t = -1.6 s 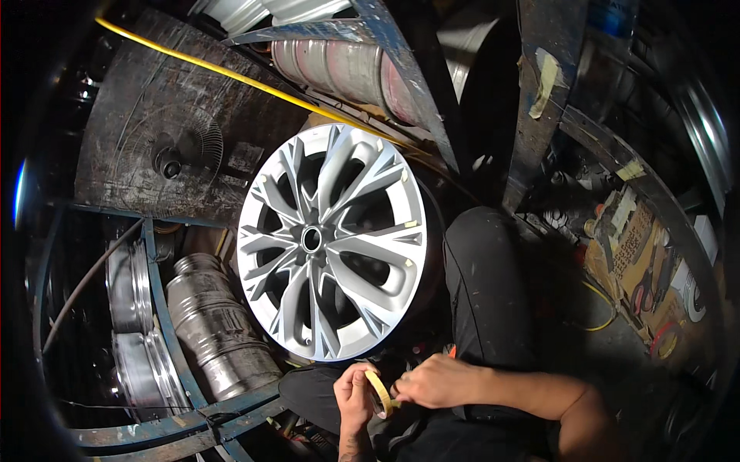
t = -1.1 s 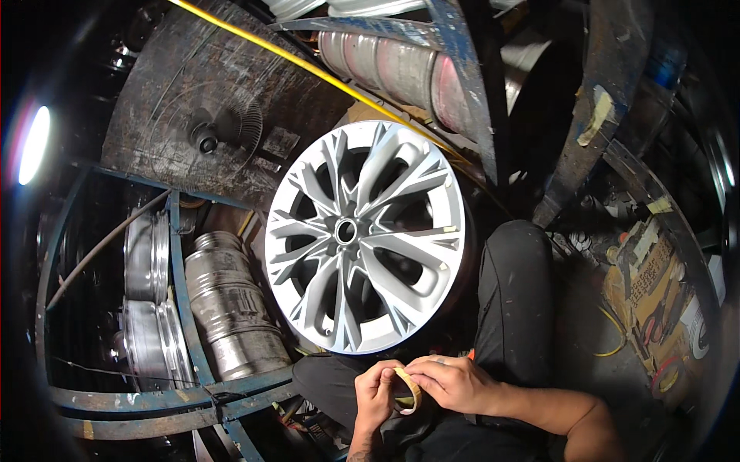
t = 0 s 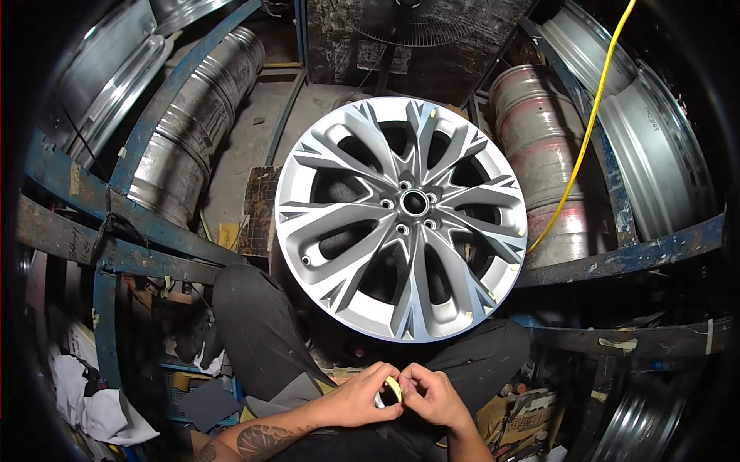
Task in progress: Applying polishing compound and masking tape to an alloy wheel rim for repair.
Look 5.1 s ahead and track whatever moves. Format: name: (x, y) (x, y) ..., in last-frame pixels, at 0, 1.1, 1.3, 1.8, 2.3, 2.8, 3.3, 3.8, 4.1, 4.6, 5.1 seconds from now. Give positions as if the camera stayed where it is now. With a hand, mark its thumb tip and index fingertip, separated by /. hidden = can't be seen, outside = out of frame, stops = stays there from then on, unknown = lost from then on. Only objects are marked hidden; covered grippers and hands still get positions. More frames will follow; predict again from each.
yellow masking tape roll: (390, 393) (390, 383) (392, 386) (392, 389) (385, 380) (378, 386) (386, 384) (382, 390) (380, 395) stops
left hand: (403, 411)/(399, 380) (389, 394)/(396, 383) (390, 398)/(398, 386) (393, 400)/(399, 388) (398, 406)/(398, 361) (390, 398)/(386, 364) (395, 409)/(391, 366) (401, 413)/(387, 374) (399, 421)/(378, 371) (397, 405)/(377, 379) (389, 417)/(373, 372)
right hand: (403, 388)/(407, 388) (407, 303)/(420, 308) (405, 305)/(416, 304) (412, 288)/(422, 275) (409, 391)/(411, 376) (386, 397)/(398, 393) (399, 400)/(408, 391) (390, 412)/(408, 400) (387, 423)/(406, 404) (387, 420)/(395, 403) (386, 415)/(390, 405)

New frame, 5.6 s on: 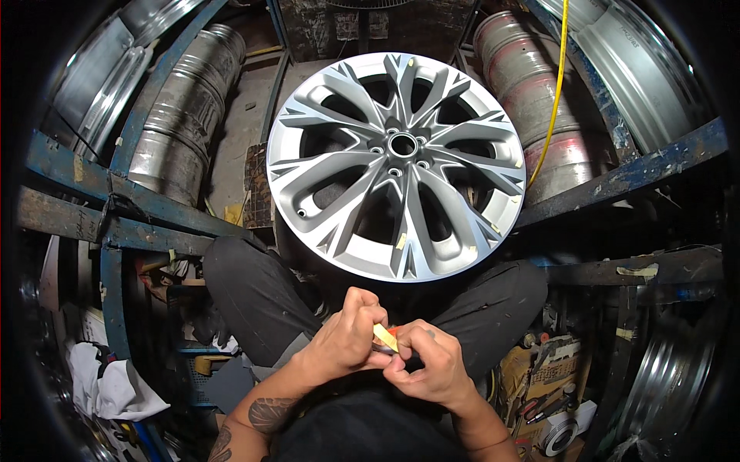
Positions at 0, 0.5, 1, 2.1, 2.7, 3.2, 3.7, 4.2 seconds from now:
yellow masking tape roll: (385, 340) (374, 333) (377, 332) (352, 293) (279, 271) (287, 260) (292, 258) (296, 257)
small piece of masking tape: hidden hidden hidden (340, 317) (245, 172) (279, 152) stops
left hand: (399, 365)/(380, 314) (381, 359)/(367, 306) (379, 356)/(371, 304) (361, 290)/(344, 264) (294, 252)/(295, 255) (305, 256)/(296, 255) (312, 255)/(302, 254) (314, 255)/(308, 253)
right hand: (394, 355)/(397, 341) (392, 348)/(393, 334) (395, 353)/(399, 344) (359, 318)/(364, 316) (271, 176)/(268, 173) (290, 151)/(294, 154) (294, 156)/(295, 153) (291, 155)/(297, 146)

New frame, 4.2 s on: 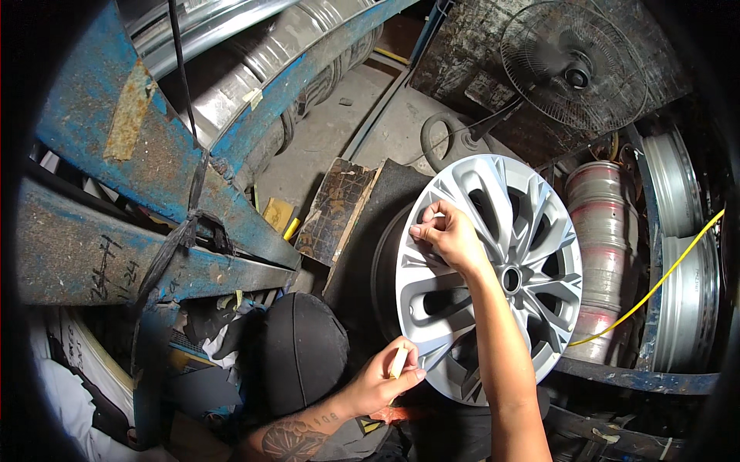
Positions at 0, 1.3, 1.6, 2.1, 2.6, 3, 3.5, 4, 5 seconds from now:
yellow masking tape roll: (398, 364) (514, 297) (517, 293) (515, 294) (521, 318) (506, 358) (448, 212) (506, 302) (492, 297)
left hand: (423, 373)/(413, 365) (508, 320)/(502, 279) (499, 321)/(523, 272) (506, 319)/(528, 278) (519, 326)/(527, 303) (525, 356)/(524, 361) (470, 187)/(469, 184) (520, 324)/(519, 317) (505, 312)/(503, 300)
right hand: (414, 230)/(425, 224) (529, 315)/(534, 295) (523, 315)/(537, 301) (517, 315)/(525, 307) (525, 320)/(529, 320) (552, 397)/(552, 383) (545, 326)/(547, 324) (536, 312)/(542, 299) (444, 362)/(457, 343)

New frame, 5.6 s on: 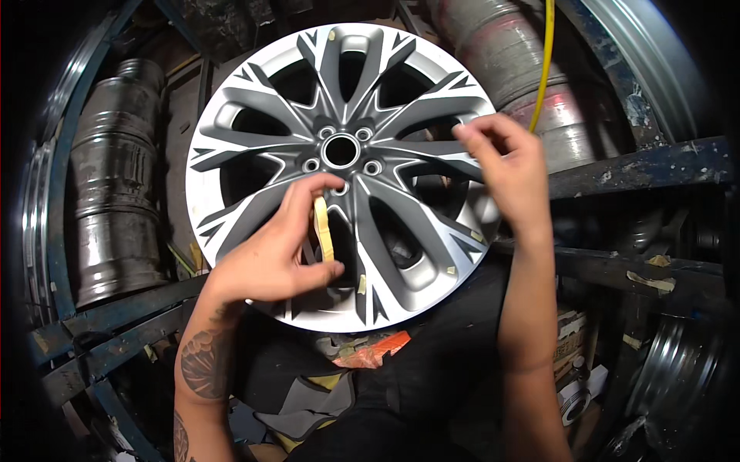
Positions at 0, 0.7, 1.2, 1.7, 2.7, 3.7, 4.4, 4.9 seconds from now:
yellow masking tape roll: (323, 231) (368, 218) (369, 191) (375, 222) (362, 228) (348, 235) (334, 228) (329, 234)
left hand: (332, 266)/(338, 181) (379, 257)/(382, 178) (376, 227)/(374, 148) (360, 205)/(383, 185) (348, 216)/(357, 195) (350, 210)/(355, 197) (344, 189)/(354, 184) (356, 214)/(381, 205)
right hand: (449, 131)/(453, 131) (380, 233)/(386, 203) (375, 201)/(386, 178) (374, 229)/(388, 211) (386, 238)/(387, 206) (379, 227)/(384, 215) (369, 220)/(368, 204) (424, 216)/(424, 214)

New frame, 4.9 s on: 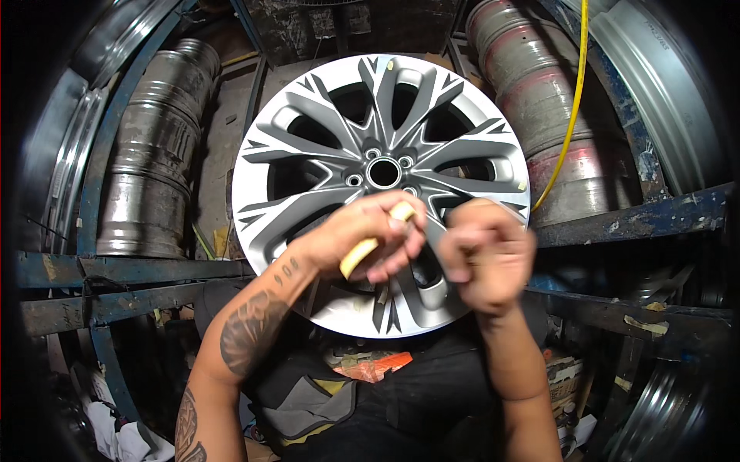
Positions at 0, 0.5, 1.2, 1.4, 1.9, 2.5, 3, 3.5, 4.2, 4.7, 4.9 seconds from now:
yellow masking tape roll: (375, 239) (400, 271) hidden hidden hidden (347, 224) (242, 281) hidden hidden hidden hidden
gray and yellow microfiber cloth: (308, 409) (308, 409) (308, 409) (308, 409) (308, 409) (308, 409) (308, 409) (308, 409) (310, 409) (215, 384) (210, 378)
small piece of masking tape: hidden (438, 268) (435, 279) (435, 282) (433, 289) stops
left hand: (402, 226)/(422, 224) (425, 288)/(423, 274) (417, 284)/(428, 279) (418, 282)/(423, 273) (427, 259)/(411, 233) (370, 222)/(341, 220) (246, 232)/(252, 247) (197, 375)/(185, 370) (316, 414)/(308, 411) (196, 365)/(191, 371) (184, 358)/(183, 368)
right hand: (461, 236)/(461, 233) (448, 271)/(440, 266) (470, 229)/(473, 216) (474, 239)/(478, 224) (462, 266)/(461, 257) (452, 275)/(448, 272) (451, 290)/(458, 271) (426, 295)/(440, 264) (398, 323)/(432, 281) (410, 327)/(442, 292) (429, 295)/(448, 263)

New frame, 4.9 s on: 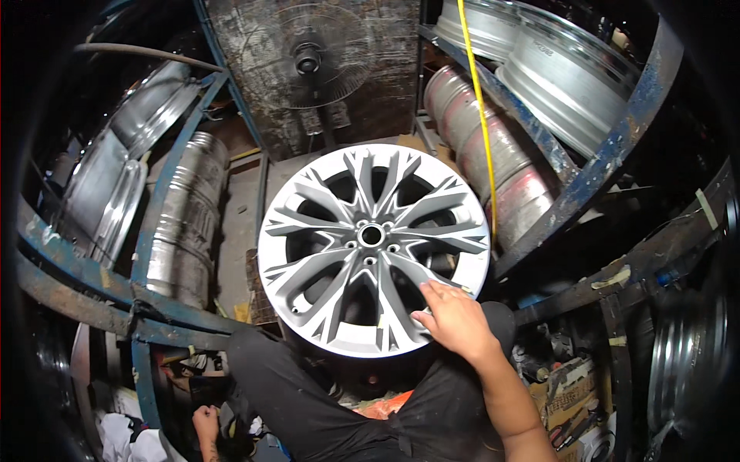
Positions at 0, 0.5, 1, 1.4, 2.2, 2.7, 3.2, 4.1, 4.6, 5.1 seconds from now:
gray and yellow microfiber cloth: (235, 430) (324, 376) (338, 313) (354, 282) (428, 260) (423, 268) (393, 256) (411, 247) (382, 238) (413, 238)
left hand: (211, 407)/(209, 416) (314, 298)/(295, 301) (258, 221)/(264, 230) (260, 201)/(267, 211) (260, 197)/(267, 208) (239, 200)/(246, 209) (229, 198)/(238, 204) (224, 200)/(232, 204) (226, 202)/(234, 206) (230, 198)/(239, 202)
right hand: (417, 312)/(428, 286) (329, 424)/(316, 400) (334, 260)/(318, 284) (352, 275)/(359, 260) (411, 253)/(427, 229) (378, 271)/(398, 254) (366, 266)/(388, 267) (364, 223)/(374, 226) (317, 225)/(329, 221) (356, 232)/(362, 219)

